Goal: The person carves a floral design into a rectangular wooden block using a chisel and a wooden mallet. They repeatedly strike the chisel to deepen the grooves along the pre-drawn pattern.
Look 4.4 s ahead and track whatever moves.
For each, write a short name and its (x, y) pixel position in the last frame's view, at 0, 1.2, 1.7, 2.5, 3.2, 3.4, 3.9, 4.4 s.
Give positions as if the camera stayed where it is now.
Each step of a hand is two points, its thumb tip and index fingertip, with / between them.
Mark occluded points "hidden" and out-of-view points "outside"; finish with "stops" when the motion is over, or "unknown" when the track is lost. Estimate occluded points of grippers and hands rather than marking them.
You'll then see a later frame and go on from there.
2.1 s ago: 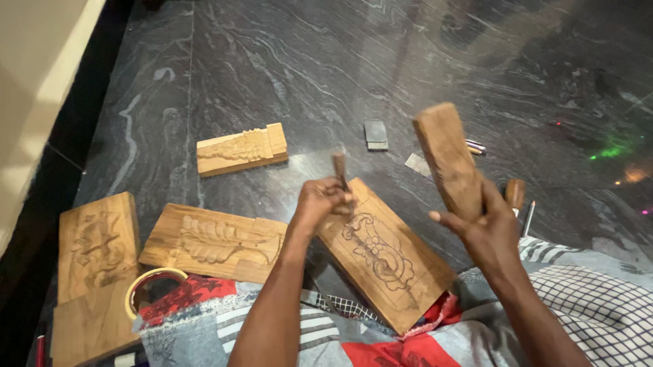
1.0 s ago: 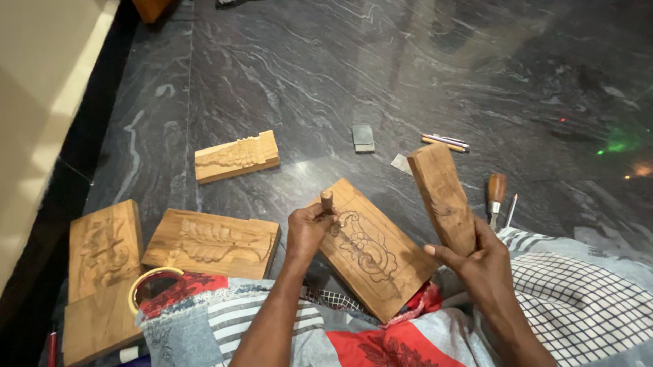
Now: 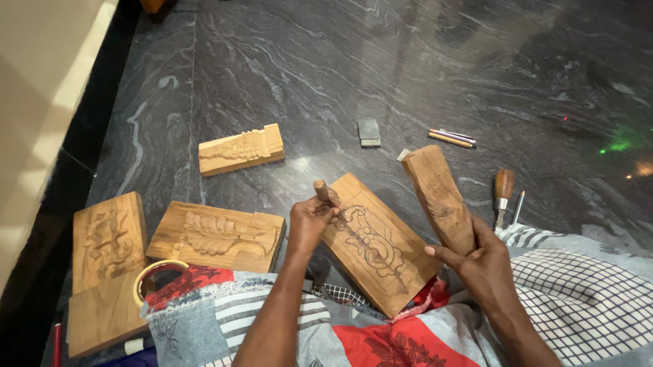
wooden block mallet: (440, 200) (433, 202) (425, 204) (434, 200) (426, 202) (424, 204) (383, 222) (435, 200)
small carving chisel: (325, 197) (331, 203) (349, 221) (324, 203) (330, 205) (330, 205) (325, 202) (319, 199)
left hand: (336, 208)/(340, 200) (341, 214)/(346, 211) (350, 226)/(354, 217) (339, 213)/(342, 209) (341, 213)/(346, 210) (342, 212)/(347, 209) (349, 224)/(360, 222) (332, 207)/(334, 202)
right hand: (429, 250)/(453, 211) (425, 253)/(449, 217) (421, 255)/(452, 221) (422, 250)/(463, 196) (418, 255)/(455, 199) (417, 256)/(453, 199) (425, 258)/(420, 216) (421, 248)/(464, 199)

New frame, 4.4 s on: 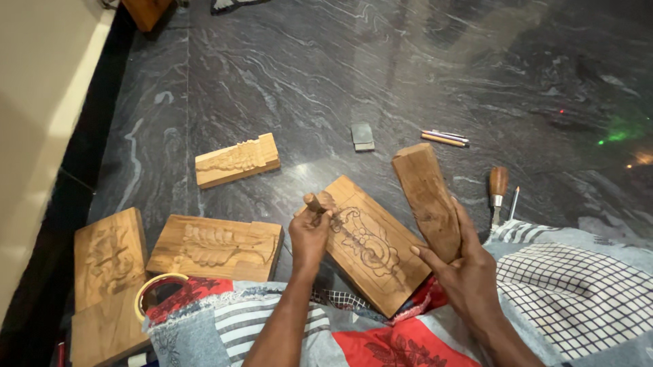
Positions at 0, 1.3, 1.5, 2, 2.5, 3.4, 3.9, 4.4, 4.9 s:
wooden block mallet: (428, 201) (448, 162) (390, 193) (419, 189) (414, 192) (407, 192) (430, 191) (422, 196) (419, 196)
small carving chisel: (316, 206) (346, 206) (345, 207) (316, 202) (323, 202) (350, 210) (291, 201) (314, 205) (319, 205)
left hand: (329, 213)/(331, 208) (344, 215)/(342, 215) (343, 214)/(340, 213) (331, 213)/(331, 210) (336, 214)/(337, 211) (344, 218)/(349, 206) (311, 209)/(307, 202) (329, 216)/(329, 208) (333, 216)/(334, 212)
right hand: (416, 249)/(456, 199) (414, 212)/(465, 174) (399, 242)/(423, 188) (414, 239)/(449, 185) (410, 245)/(443, 190) (405, 240)/(440, 186) (416, 243)/(459, 196) (412, 244)/(446, 193) (413, 246)/(444, 195)

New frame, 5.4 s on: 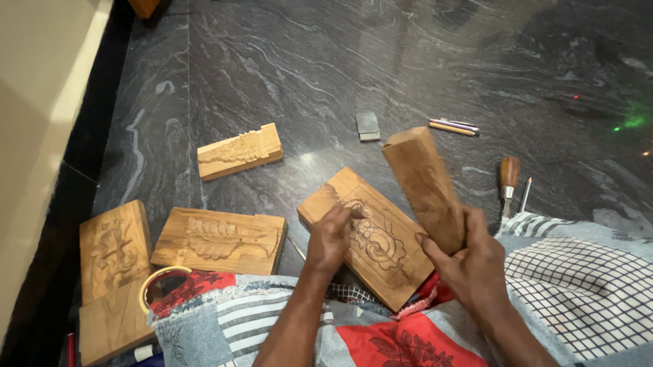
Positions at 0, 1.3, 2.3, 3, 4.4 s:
wooden block mallet: (424, 190) (420, 204) (397, 201) (424, 196) (434, 167)
small carving chisel: (354, 214) (327, 199) (350, 203) (330, 189) (319, 181)
left hand: (345, 219)/(357, 216) (336, 211)/(336, 204) (345, 213)/(346, 210) (338, 205)/(337, 203) (331, 200)/(330, 197)
right hand: (422, 240)/(453, 214) (418, 253)/(443, 224) (408, 246)/(425, 208) (417, 246)/(443, 214) (423, 216)/(453, 172)

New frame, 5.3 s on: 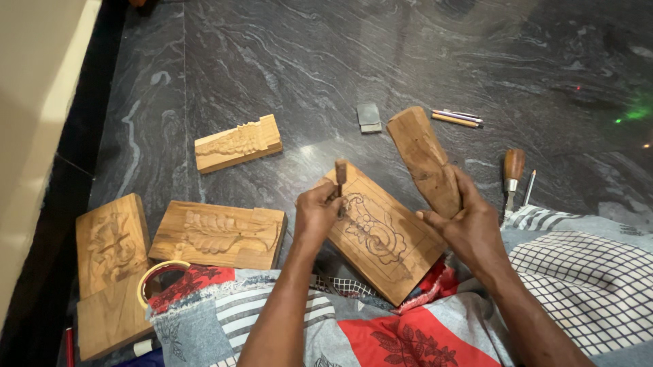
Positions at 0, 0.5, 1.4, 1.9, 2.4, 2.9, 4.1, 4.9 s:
wooden block mallet: (424, 161) (441, 80) (431, 173) (430, 174) (396, 64) (344, 138) (441, 157) (407, 125)
small carving chisel: (341, 180) (347, 177) (318, 183) (320, 183) (328, 185) (329, 185) (316, 189) (324, 189)
right hand: (421, 217)/(450, 169) (419, 143)/(470, 92) (431, 227)/(456, 176) (428, 229)/(455, 180) (385, 140)/(424, 88) (388, 161)/(368, 129) (431, 213)/(460, 167) (406, 194)/(434, 130)

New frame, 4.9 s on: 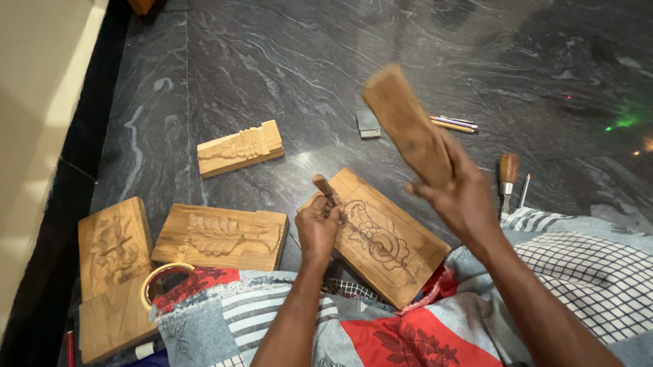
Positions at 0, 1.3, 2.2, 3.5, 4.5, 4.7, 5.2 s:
wooden block mallet: (408, 127) (415, 198) (416, 191) (421, 211) (473, 185) (470, 187) (468, 188)
small carving chisel: (326, 191) (291, 193) (301, 186) (322, 160) (347, 175) (356, 177) (357, 176)
wooden block with drawn floral pattern: (375, 238) (375, 238) (373, 234) (360, 221) stops
left hand: (340, 207)/(336, 206) (310, 199)/(307, 195) (317, 190)/(317, 185) (334, 169)/(336, 165) (357, 184)/(363, 178) (361, 187)/(370, 182) (364, 185)/(373, 182)
right hand: (408, 194)/(434, 133) (407, 240)/(418, 230) (403, 231)/(415, 223) (395, 247)/(406, 244) (448, 224)/(456, 219) stops

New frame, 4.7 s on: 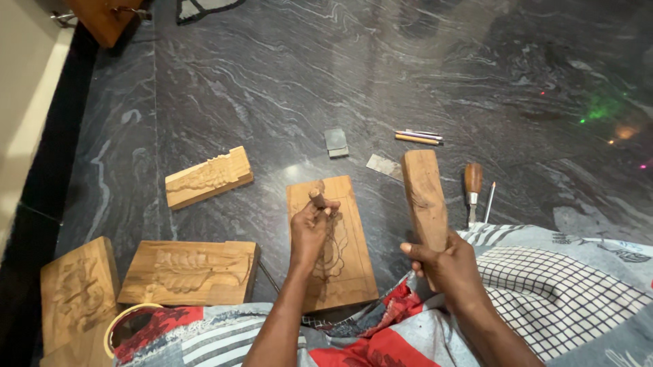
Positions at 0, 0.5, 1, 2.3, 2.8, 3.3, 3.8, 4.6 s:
wooden block mallet: (426, 207) (425, 208) (423, 208) (438, 186) (444, 187) (446, 187) (441, 189) (364, 102)
right hand: (406, 247)/(416, 242) (405, 249)/(415, 241) (404, 249)/(413, 241) (410, 235)/(428, 227) (415, 243)/(431, 228) (415, 242)/(429, 231) (413, 244)/(428, 230) (370, 168)/(393, 114)

